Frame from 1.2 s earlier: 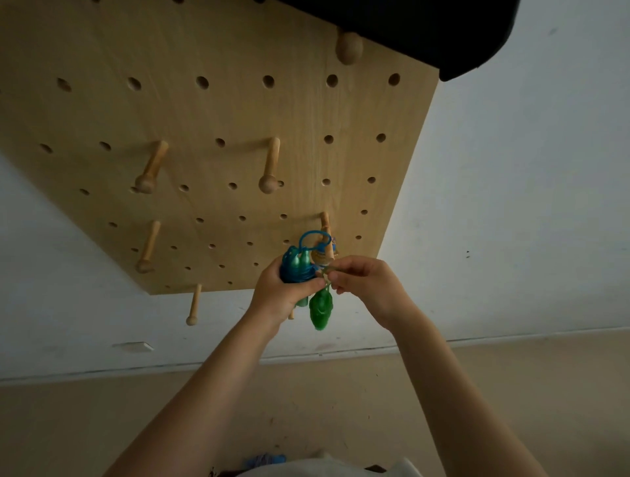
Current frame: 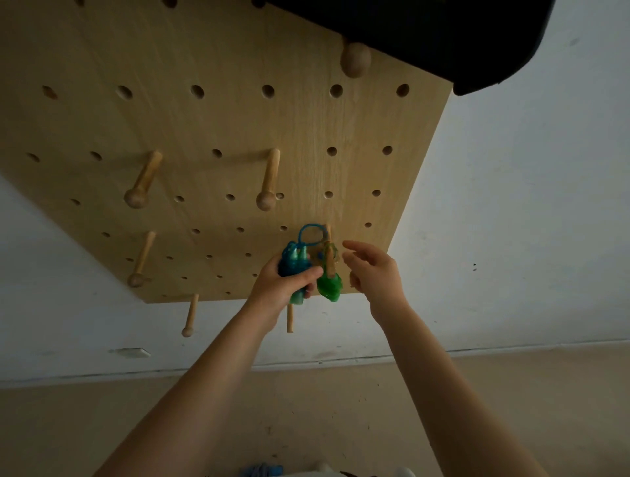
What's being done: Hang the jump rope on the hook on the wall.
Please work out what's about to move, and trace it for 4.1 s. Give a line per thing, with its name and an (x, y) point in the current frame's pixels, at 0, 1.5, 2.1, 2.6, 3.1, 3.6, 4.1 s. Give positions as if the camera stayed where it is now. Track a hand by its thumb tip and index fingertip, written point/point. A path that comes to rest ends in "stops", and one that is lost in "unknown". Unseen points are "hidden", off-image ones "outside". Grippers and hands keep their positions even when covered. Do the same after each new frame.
blue jump rope with mint handles: (294, 267) (318, 294) (311, 289) (305, 290) stops
left hand: (320, 269)/(308, 261) (321, 248)/(319, 250) (317, 252)/(317, 252) (238, 380)/(242, 381) outside outside/(240, 470) outside/(242, 462)
right hand: (345, 252)/(343, 244) (333, 250)/(334, 253) (333, 250)/(334, 252) (294, 386)/(296, 388) outside outside/(280, 461) outside/(268, 475)

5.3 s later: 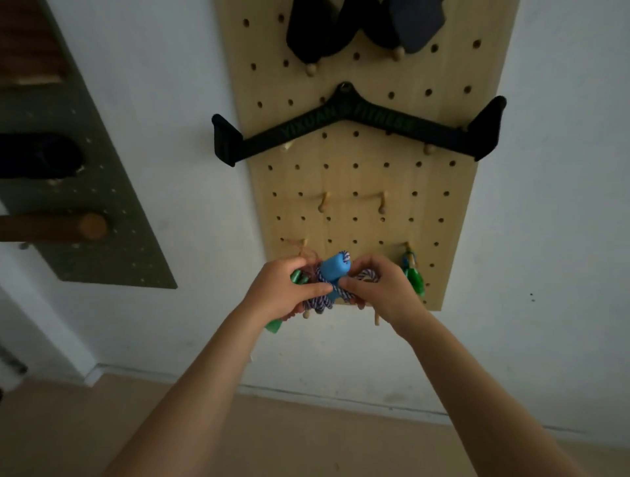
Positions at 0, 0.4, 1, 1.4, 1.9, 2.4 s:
striped jump rope with blue handles: (328, 285) (321, 271) (315, 232) (315, 230) (317, 221) (313, 215)
reddish jump rope with green handles: (286, 308) (291, 271) (278, 204) (279, 198) (273, 192) (273, 196)
left hand: (332, 285)/(320, 259) (329, 259)/(320, 252) (315, 215)/(308, 209) (315, 214)/(308, 209) (299, 199)/(298, 203) (311, 215)/(311, 209)
right hand: (340, 282)/(350, 275) (340, 254)/(343, 255) (325, 206)/(326, 205) (317, 205)/(320, 206) (328, 191)/(326, 191) (315, 204)/(316, 206)

